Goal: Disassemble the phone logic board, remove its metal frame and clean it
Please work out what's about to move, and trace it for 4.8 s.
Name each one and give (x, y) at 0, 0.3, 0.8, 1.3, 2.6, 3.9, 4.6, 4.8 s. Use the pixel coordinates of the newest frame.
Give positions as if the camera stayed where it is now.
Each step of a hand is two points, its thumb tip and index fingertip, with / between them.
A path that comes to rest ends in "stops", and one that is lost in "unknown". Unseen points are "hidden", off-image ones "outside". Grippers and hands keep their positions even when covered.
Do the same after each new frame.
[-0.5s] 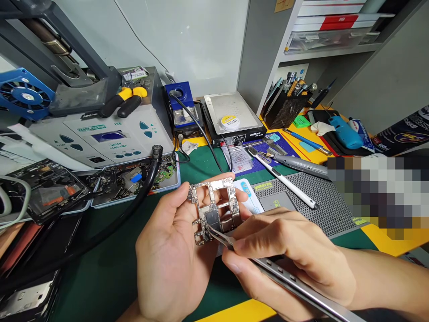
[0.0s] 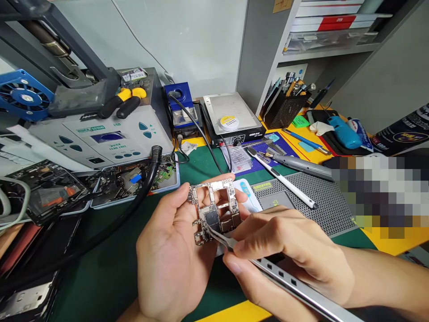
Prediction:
long metal tweezers: (292, 282) (292, 281) (291, 277) (294, 279) (319, 247) (330, 257) (330, 249) (331, 244)
left hand: (192, 184)/(223, 178) (195, 184)/(223, 175) (193, 184)/(219, 175) (194, 182)/(220, 176) (183, 180)/(203, 178) (182, 183)/(223, 177) (187, 185)/(214, 175) (194, 186)/(204, 181)
right hand: (236, 259)/(238, 270) (236, 259)/(240, 267) (236, 257)/(239, 265) (240, 258)/(242, 265) (242, 236)/(257, 238) (241, 234)/(259, 236) (246, 227)/(266, 230) (247, 231)/(273, 231)

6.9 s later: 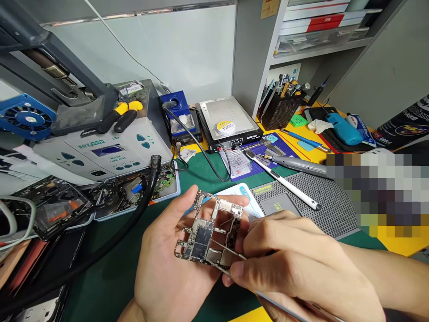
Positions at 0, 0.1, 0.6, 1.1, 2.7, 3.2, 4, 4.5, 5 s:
phone logic board: (210, 233) (211, 233) (211, 232) (212, 233) (213, 233) (213, 233) (214, 233) (214, 233) (201, 214)
long metal tweezers: (275, 299) (276, 299) (275, 300) (276, 301) (277, 300) (278, 300) (281, 300) (295, 303) (344, 195)
right hand: (255, 283)/(235, 282) (257, 279)/(235, 279) (258, 277)/(235, 282) (249, 275)/(234, 277) (253, 271)/(246, 284) unknown

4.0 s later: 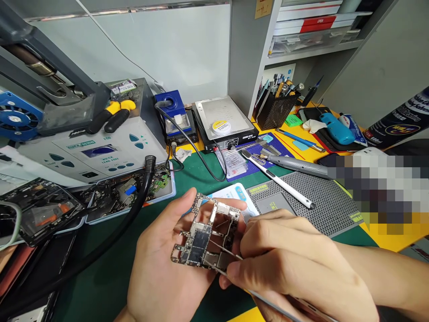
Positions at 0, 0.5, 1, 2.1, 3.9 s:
phone logic board: (208, 234) (209, 234) (195, 216) (186, 219) (181, 218)
long metal tweezers: (273, 301) (287, 305) (335, 194) (299, 267) (301, 291)
left hand: (199, 193)/(225, 200) (199, 191)/(226, 200) (190, 187)/(224, 190) (162, 173)/(207, 183) (151, 169)/(196, 175)
right hand: (240, 304)/(235, 275) (251, 272)/(229, 293) (253, 190)/(240, 182) (237, 243)/(223, 256) (249, 257)/(223, 257)

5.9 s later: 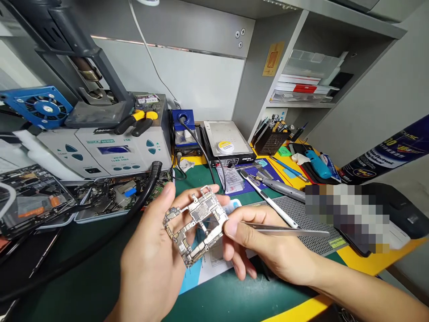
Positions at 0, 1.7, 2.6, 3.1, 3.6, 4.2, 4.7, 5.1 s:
phone logic board: (196, 224) (180, 226) (182, 226) stops
long metal tweezers: (278, 231) (265, 272) (259, 276) hidden hidden (251, 273) (246, 272) (249, 275)
left hand: (176, 181)/(206, 189) (167, 177)/(206, 194) (168, 178)/(208, 195) (169, 181)/(210, 196) (171, 182)/(210, 195) (171, 180)/(212, 194) (173, 181)/(204, 182) (177, 182)/(208, 190)
right hand: (224, 220)/(229, 251) (227, 265)/(228, 266) (226, 268)/(223, 273) unknown

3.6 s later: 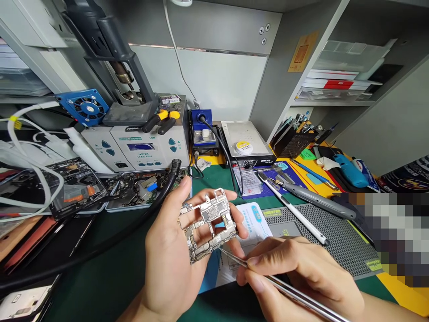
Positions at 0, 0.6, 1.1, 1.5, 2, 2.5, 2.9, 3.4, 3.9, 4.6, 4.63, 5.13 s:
long metal tweezers: hidden (281, 286) (276, 284) (280, 288) (287, 293) (294, 298) (300, 301) stops
left hand: (195, 180)/(233, 196) (195, 178)/(236, 195) (197, 179)/(226, 182) (201, 181)/(232, 191) (199, 179)/(238, 199) (200, 181)/(236, 197) (196, 180)/(236, 201) (194, 178)/(237, 202) (193, 179)/(236, 199) stops

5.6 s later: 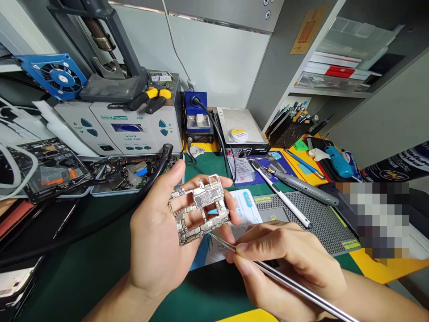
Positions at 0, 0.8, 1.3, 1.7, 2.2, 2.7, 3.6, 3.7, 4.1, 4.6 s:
phone logic board: (199, 210) (197, 208) (204, 213) (226, 190) (213, 204) (187, 189) (211, 204) (211, 204) (213, 206) (196, 194)
long metal tweezers: (282, 278) (295, 298) (280, 261) (302, 269) (315, 244) (335, 252) (273, 268) (275, 268) (284, 259) (312, 207)
left hand: (188, 162)/(230, 183) (179, 161)/(222, 180) (213, 158)/(216, 169) unknown
right hand: (242, 254)/(235, 263) (268, 280)/(278, 294) (231, 252)/(237, 227) (243, 214)/(238, 223) (237, 212)/(241, 235) (254, 208)/(249, 231) (243, 252)/(234, 254) (244, 252)/(234, 248) (240, 249)/(240, 241) (257, 177)/(241, 198)

